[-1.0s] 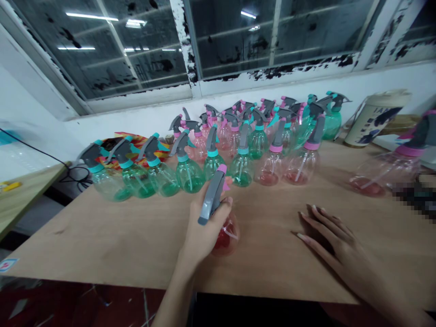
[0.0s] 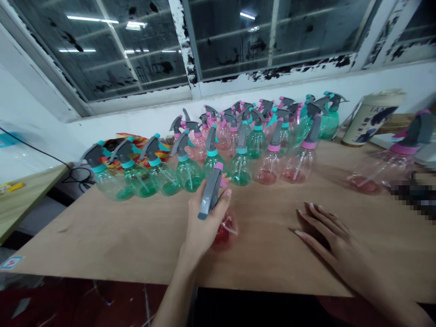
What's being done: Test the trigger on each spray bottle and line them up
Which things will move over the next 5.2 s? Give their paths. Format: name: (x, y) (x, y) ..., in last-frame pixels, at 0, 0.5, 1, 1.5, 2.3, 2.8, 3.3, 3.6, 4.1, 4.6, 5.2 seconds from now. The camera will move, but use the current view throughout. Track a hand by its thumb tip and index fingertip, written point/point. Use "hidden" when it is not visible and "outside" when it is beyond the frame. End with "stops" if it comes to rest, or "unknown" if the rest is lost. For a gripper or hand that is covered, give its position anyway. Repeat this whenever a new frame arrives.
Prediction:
pink spray bottle: (221, 214) (223, 215) (224, 214) (229, 216) (237, 218) (309, 213) (361, 185) (353, 168) (345, 158) (342, 152) (338, 157)
pink spray bottle: (384, 164) (384, 164) (384, 164) (384, 164) (384, 164) (384, 164) (384, 164) (384, 155) (387, 160) (403, 178) (364, 195)
right hand: (302, 239)/(300, 213) (302, 239)/(300, 213) (302, 239)/(301, 213) (302, 239)/(300, 214) (256, 253)/(256, 213) (304, 248)/(309, 219) (407, 197)/(402, 177) (411, 161)/(414, 146) (405, 156)/(399, 149) (426, 178)/(416, 168) (385, 203)/(373, 187)

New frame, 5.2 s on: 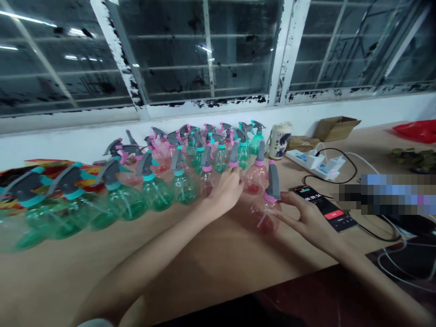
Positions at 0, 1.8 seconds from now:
pink spray bottle: (268, 206) (151, 264)
left hand: (240, 181)/(244, 170) (153, 240)/(159, 225)
right hand: (273, 213)/(270, 200) (243, 266)/(241, 245)

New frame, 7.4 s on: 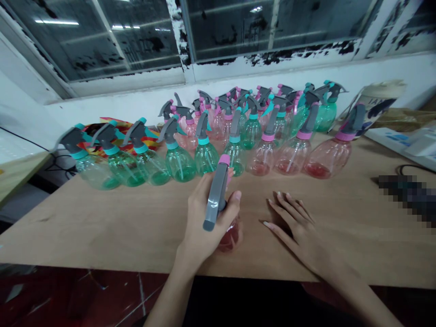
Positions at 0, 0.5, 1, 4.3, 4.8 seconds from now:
green spray bottle: hidden hidden hidden (93, 173) (68, 202)

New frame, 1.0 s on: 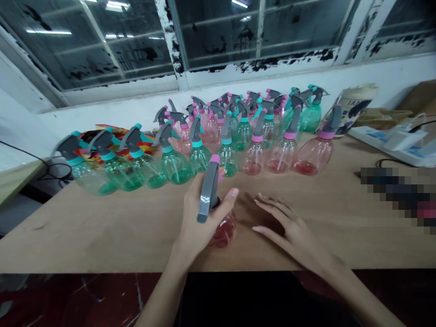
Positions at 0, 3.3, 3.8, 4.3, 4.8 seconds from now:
green spray bottle: hidden (90, 179) (65, 208) (162, 209) (201, 211)

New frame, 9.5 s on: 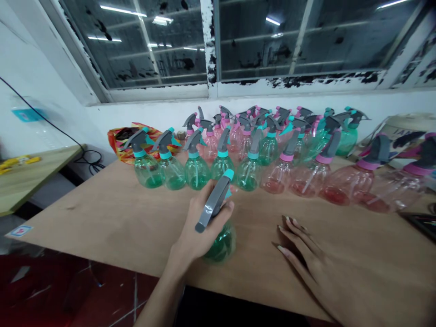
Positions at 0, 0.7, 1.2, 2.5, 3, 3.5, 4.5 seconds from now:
left hand: (231, 202)/(232, 194) (231, 204)/(234, 185) (233, 200)/(235, 190) (231, 201)/(233, 187) (230, 202)/(235, 191) (231, 202)/(236, 192) (242, 209)/(232, 187)

